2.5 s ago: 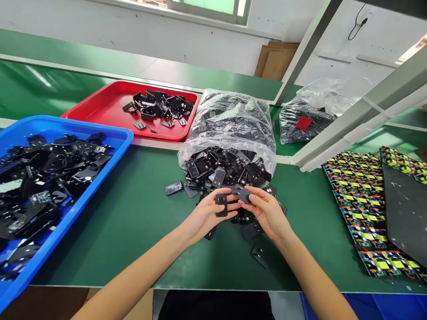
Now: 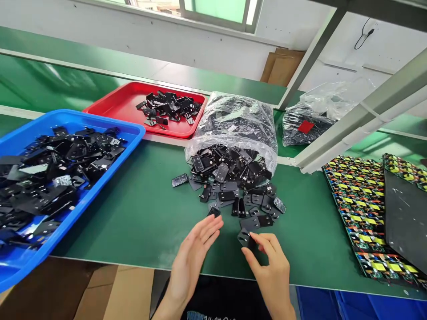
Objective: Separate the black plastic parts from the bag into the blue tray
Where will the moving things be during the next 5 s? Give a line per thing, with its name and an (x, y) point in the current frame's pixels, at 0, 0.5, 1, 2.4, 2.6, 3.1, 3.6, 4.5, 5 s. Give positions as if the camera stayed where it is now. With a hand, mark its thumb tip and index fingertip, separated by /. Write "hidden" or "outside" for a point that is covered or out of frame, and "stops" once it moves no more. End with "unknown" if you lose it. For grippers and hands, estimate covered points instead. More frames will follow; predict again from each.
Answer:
black plastic part: (246, 238) (206, 216) (204, 217) hidden hidden hidden hidden hidden hidden
bunch of black plastic parts: hidden hidden hidden (187, 219) (200, 221) (177, 214) (192, 217) (202, 214) (180, 213)
black plastic part: hidden hidden hidden (243, 208) (224, 209) (181, 203) hidden hidden hidden
left hand: (198, 230)/(217, 217) (198, 200)/(213, 184) (191, 204)/(206, 185) (175, 207)/(192, 190) (186, 206)/(206, 190) (156, 210)/(174, 189) (180, 208)/(198, 192) (187, 210)/(205, 194) (164, 211)/(179, 191)
right hand: (245, 245)/(247, 235) (255, 226)/(257, 216) (248, 226)/(241, 218) (248, 215)/(249, 217) (231, 222)/(226, 222) (218, 232)/(213, 219) (235, 217)/(232, 216) (255, 211)/(254, 204) (252, 225)/(258, 225)

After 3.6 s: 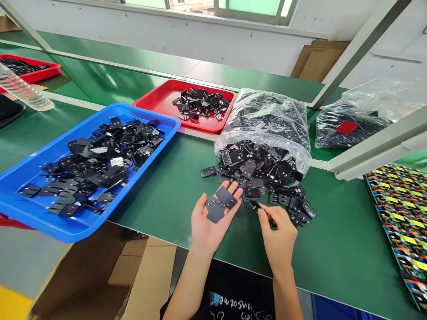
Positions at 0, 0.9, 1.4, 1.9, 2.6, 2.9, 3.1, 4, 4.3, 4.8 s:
bunch of black plastic parts: (220, 204) (228, 203) (209, 199) (226, 208) (206, 206) (210, 206) (218, 206) (223, 207) (229, 210) (218, 207)
black plastic part: hidden (278, 216) (276, 215) (232, 213) (203, 222) (205, 224) (215, 224) (219, 224) (226, 229) (217, 224)
black plastic part: hidden hidden hidden hidden (292, 226) (284, 218) (278, 222) (263, 225) (230, 211) hidden
left hand: (210, 194)/(225, 183) (216, 197)/(231, 185) (196, 195)/(208, 179) (212, 198)/(227, 183) (191, 193)/(206, 176) (195, 194)/(208, 177) (206, 194)/(219, 178) (210, 194)/(222, 179) (221, 196)/(241, 186) (205, 196)/(214, 182)
right hand: (262, 211)/(258, 210) (285, 209)/(281, 202) (278, 222)/(282, 224) (246, 225)/(242, 223) (284, 228)/(296, 220) (286, 224)/(287, 219) (285, 224)/(283, 223) (274, 236)/(269, 226) (239, 215)/(232, 203) (261, 227)/(261, 212)

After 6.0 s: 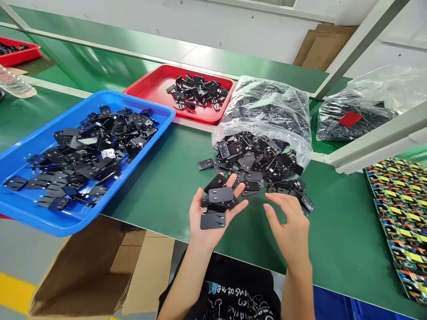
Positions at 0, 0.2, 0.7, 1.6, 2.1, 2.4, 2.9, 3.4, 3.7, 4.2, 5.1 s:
bunch of black plastic parts: (218, 201) (211, 199) (209, 200) (229, 209) (213, 201) (210, 200) (228, 207) (208, 199) (206, 201) (223, 206) (211, 204)
black plastic part: (221, 194) (212, 193) (210, 193) hidden hidden hidden hidden hidden hidden hidden hidden
black plastic part: hidden hidden hidden hidden hidden (259, 196) (238, 206) hidden hidden hidden hidden
black plastic part: hidden hidden hidden hidden hidden (239, 210) (240, 211) (240, 213) (250, 201) (245, 197) (222, 196)
left hand: (204, 189)/(220, 174) (194, 187)/(211, 173) (195, 189)/(209, 175) (221, 194)/(238, 180) (202, 190)/(215, 176) (201, 190)/(213, 174) (219, 194)/(235, 182) (193, 187)/(208, 170) (194, 190)/(207, 172) (213, 193)/(227, 178) (199, 192)/(209, 174)
right hand: (269, 206)/(266, 198) (248, 209)/(254, 198) (251, 205)/(250, 204) (256, 205)/(253, 198) (251, 199)/(248, 185) (262, 197)/(258, 192) (254, 196)/(246, 191) (236, 216)/(244, 205) (257, 208)/(252, 205) (253, 217)/(240, 207) (258, 210)/(266, 195)

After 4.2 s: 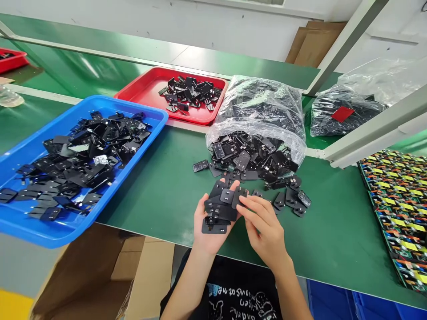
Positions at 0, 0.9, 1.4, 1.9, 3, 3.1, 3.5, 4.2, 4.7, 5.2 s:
bunch of black plastic parts: (220, 207) (207, 206) (218, 205) (223, 207) (222, 209) (224, 210) (223, 211) (212, 206) (231, 212) (225, 212)
black plastic part: (240, 197) (218, 197) (230, 195) hidden hidden hidden hidden hidden hidden hidden
black plastic part: hidden (255, 201) (262, 199) (236, 204) hidden hidden hidden hidden hidden hidden
black plastic part: hidden hidden hidden hidden (240, 213) (228, 215) (228, 213) (214, 209) hidden hidden
black plastic part: hidden hidden hidden hidden hidden hidden hidden (265, 206) (254, 213) (229, 213)
left hand: (208, 195)/(222, 179) (194, 195)/(203, 176) (202, 193)/(217, 177) (211, 194)/(226, 179) (209, 197)/(222, 180) (211, 198)/(226, 183) (212, 198)/(226, 183) (200, 196)/(211, 178) (219, 197)/(232, 184) (211, 197)/(231, 184)
right hand: (249, 216)/(235, 207) (255, 209)/(262, 194) (259, 202)/(266, 191) (233, 219)/(242, 195) (254, 230)/(245, 220) (247, 230)/(234, 221) (245, 223)/(236, 213) (271, 216)/(271, 204) (266, 225)/(261, 218) (231, 236)/(230, 213)

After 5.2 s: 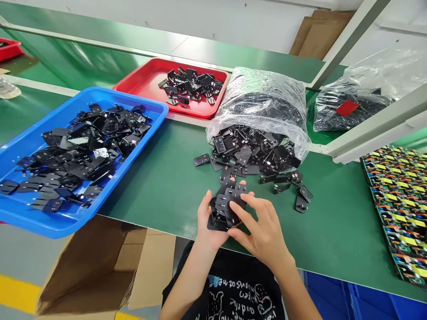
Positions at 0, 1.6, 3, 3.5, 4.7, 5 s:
bunch of black plastic parts: (226, 205) (71, 154) hidden hidden hidden hidden
black plastic part: hidden (280, 206) (225, 214) (216, 211) hidden hidden
black plastic part: hidden hidden (305, 207) (257, 203) (200, 207) (220, 210)
bunch of black plastic parts: hidden hidden hidden hidden (199, 209) (218, 212)
left hand: (212, 190)/(233, 178) (48, 146)/(57, 132) (214, 186)/(244, 179) (198, 187)/(219, 170) (179, 188)/(194, 167) (206, 189)/(221, 172)
right hand: (232, 228)/(231, 206) (278, 205)/(279, 197) (301, 205)/(308, 201) (264, 210)/(259, 206) (273, 202)/(272, 194) (281, 200)/(287, 187)

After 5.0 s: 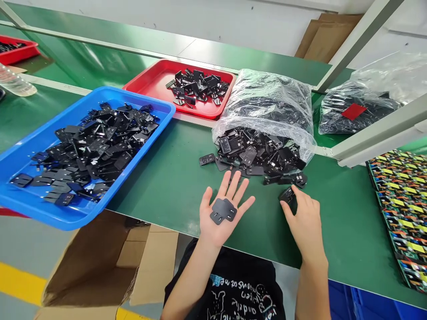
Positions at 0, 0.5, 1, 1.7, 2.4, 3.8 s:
black plastic part: (288, 196) (245, 198) (203, 188) (228, 194) hidden hidden
bunch of black plastic parts: (223, 211) (234, 214) (205, 204) (225, 207) (217, 200) (231, 211)
black plastic part: hidden hidden (299, 182) (257, 195) (229, 192) hidden
left hand: (211, 187)/(226, 171) (229, 191)/(249, 182) (191, 183)/(210, 166) (215, 187)/(234, 174) (203, 185)/(227, 173) (231, 193)/(242, 181)
right hand: (285, 201)/(292, 189) (259, 209)/(250, 208) (290, 198)/(292, 187) (263, 212)/(252, 210) (283, 192)/(278, 183) (252, 199)/(252, 205)

